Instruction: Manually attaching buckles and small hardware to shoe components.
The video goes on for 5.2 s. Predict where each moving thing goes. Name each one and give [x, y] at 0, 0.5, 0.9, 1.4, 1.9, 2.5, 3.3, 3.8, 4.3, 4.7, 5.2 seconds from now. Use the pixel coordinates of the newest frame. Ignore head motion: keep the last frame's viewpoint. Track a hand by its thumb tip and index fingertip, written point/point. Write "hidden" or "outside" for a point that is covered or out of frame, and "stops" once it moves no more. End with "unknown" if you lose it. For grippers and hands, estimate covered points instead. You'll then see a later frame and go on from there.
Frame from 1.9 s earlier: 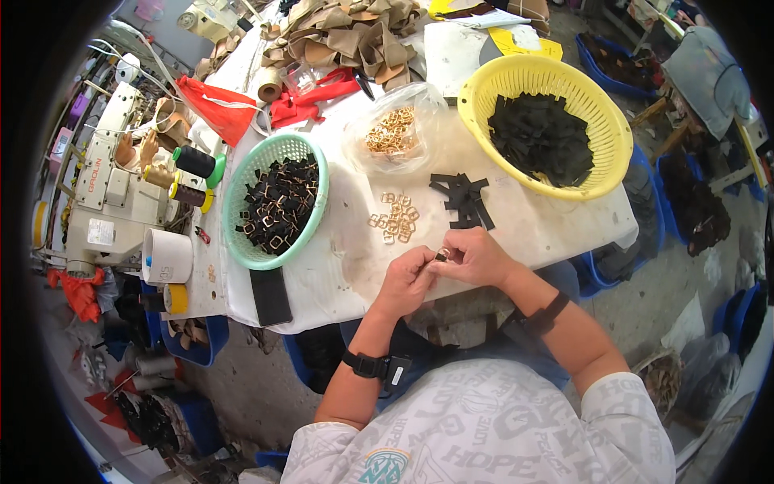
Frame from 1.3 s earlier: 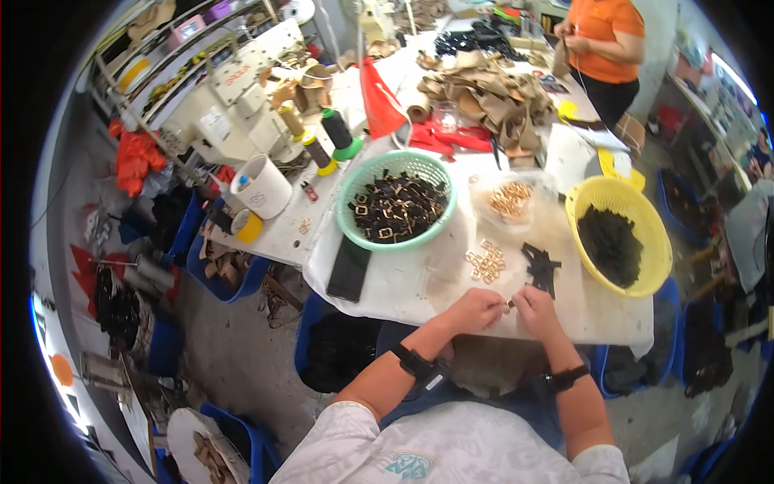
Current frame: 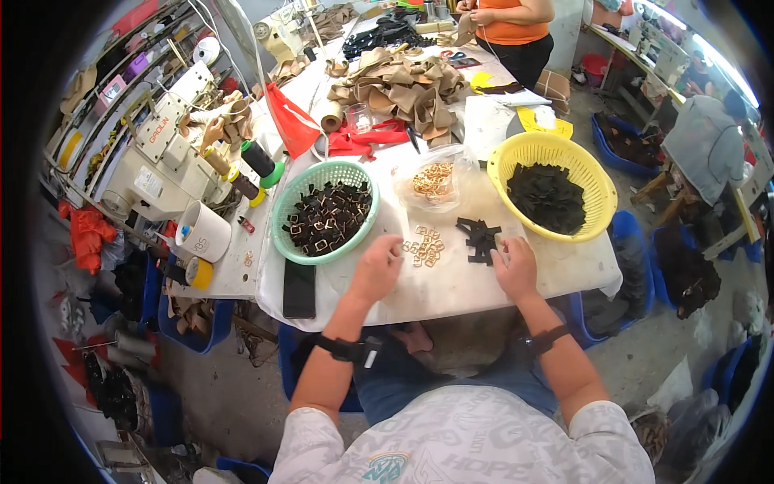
small gold buckle: hidden hidden [426, 252] [449, 267] [452, 277] [456, 279] stops
left hand: [396, 254]/[396, 250] [421, 250]/[416, 247] [423, 253]/[424, 250] [443, 265]/[445, 261] [447, 271]/[448, 265] [450, 277]/[451, 271] [450, 276]/[452, 273] [454, 274]/[453, 277] [455, 275]/[456, 278] stops
right hand: [496, 254]/[503, 248] [486, 262]/[492, 256] [490, 262]/[495, 255] [481, 268]/[484, 263] [462, 284]/[463, 272] [462, 286]/[464, 280] [457, 286]/[465, 285] [462, 286]/[462, 273] [462, 288]/[462, 273] [459, 290]/[460, 276] [468, 280]/[466, 276]

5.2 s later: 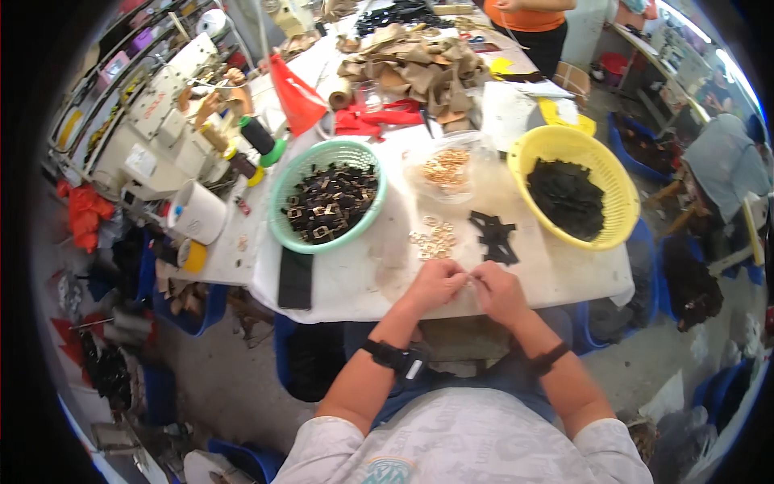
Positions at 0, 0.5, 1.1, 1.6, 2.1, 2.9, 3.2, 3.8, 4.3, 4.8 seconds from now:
small gold buckle: [469, 277] [468, 276] [464, 266] [460, 261] [461, 262] [466, 271] [467, 271] [457, 264] [458, 268] [457, 270]
left hand: [468, 275]/[465, 281] [465, 273]/[466, 277] [460, 264]/[464, 269] [458, 260]/[461, 267] [458, 260]/[461, 268] [461, 273]/[460, 273] [462, 271]/[460, 271] [456, 263]/[456, 266] [454, 265]/[453, 267] [449, 268]/[454, 265]
right hand: [478, 280]/[477, 275] [473, 279]/[478, 275] [493, 256]/[490, 249] [498, 244]/[494, 240] [479, 262]/[481, 264] [475, 273]/[478, 272] [473, 271]/[476, 270] [468, 270]/[472, 261] [470, 276]/[469, 264] [469, 278]/[467, 265]

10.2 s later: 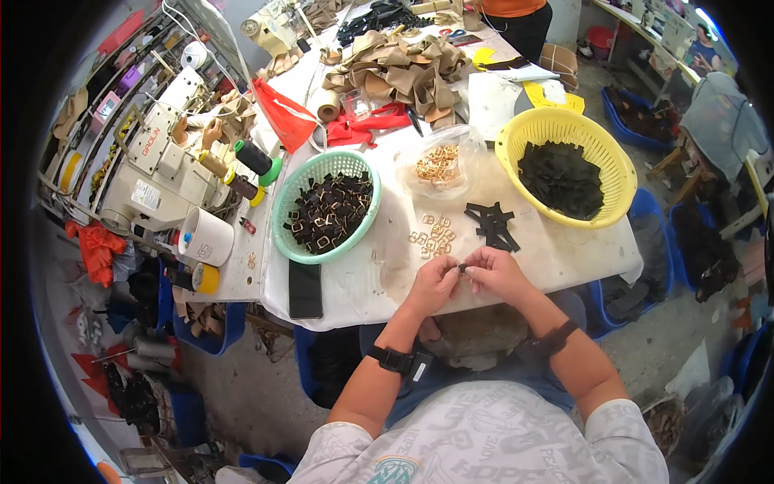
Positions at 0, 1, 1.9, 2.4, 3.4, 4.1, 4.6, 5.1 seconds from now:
left hand: [457, 268]/[460, 272] [458, 273]/[460, 273] [459, 273]/[461, 277] [457, 278]/[463, 279] [462, 281]/[465, 282] [461, 283]/[466, 285] [462, 277]/[465, 279] [456, 273]/[457, 283]
right hand: [469, 269]/[466, 266] [468, 271]/[469, 268] [453, 276]/[468, 272] [454, 279]/[474, 277] [461, 283]/[478, 279] [465, 282]/[483, 280] [463, 283]/[479, 278] [472, 274]/[470, 272]

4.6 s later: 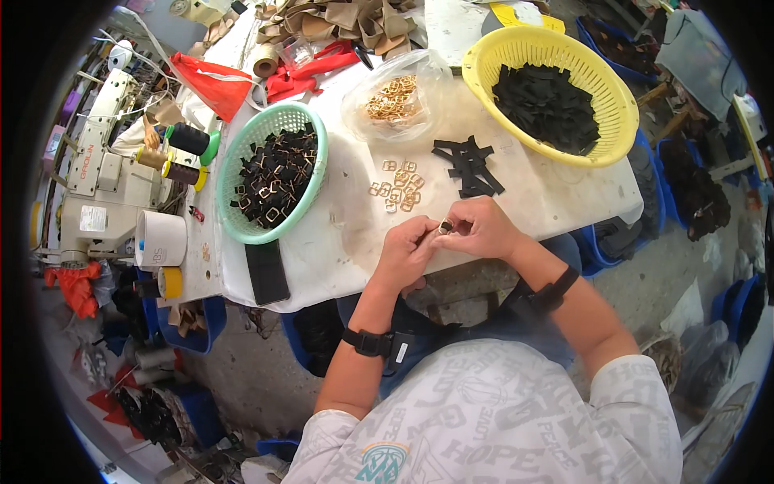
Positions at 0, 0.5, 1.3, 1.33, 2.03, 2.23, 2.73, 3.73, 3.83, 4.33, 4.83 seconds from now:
right hand: [440, 238]/[459, 229] [449, 225]/[448, 223] [451, 229]/[448, 230] [451, 229]/[448, 230] [448, 235]/[441, 216] [447, 241]/[442, 221] [449, 240]/[451, 229] [448, 233]/[446, 221] [448, 234]/[444, 223] [453, 228]/[448, 214] [453, 221]/[451, 212]

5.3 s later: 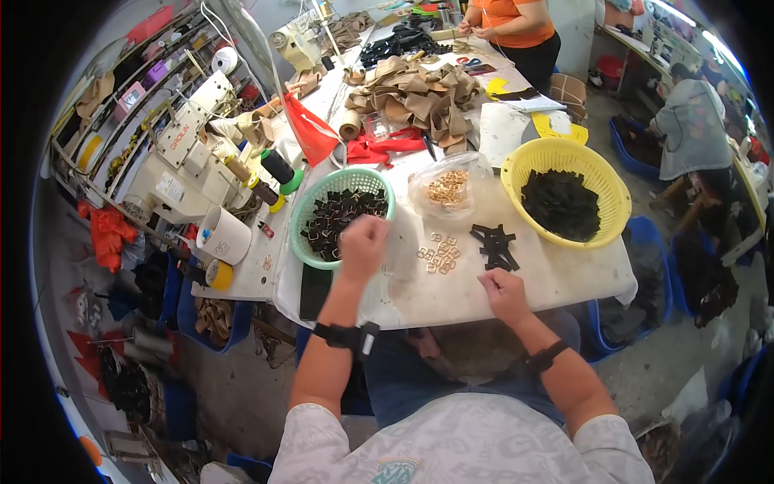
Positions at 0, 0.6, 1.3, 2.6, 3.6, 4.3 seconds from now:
left hand: [381, 226]/[378, 229] [420, 252]/[413, 253] [453, 270]/[455, 268] [454, 278]/[458, 273] [460, 281]/[462, 283] [459, 280]/[461, 284]
right hand: [482, 280]/[484, 279] [519, 262]/[520, 257] [506, 265]/[510, 261] [470, 289]/[471, 279] [472, 286]/[474, 286] [472, 286]/[475, 287]

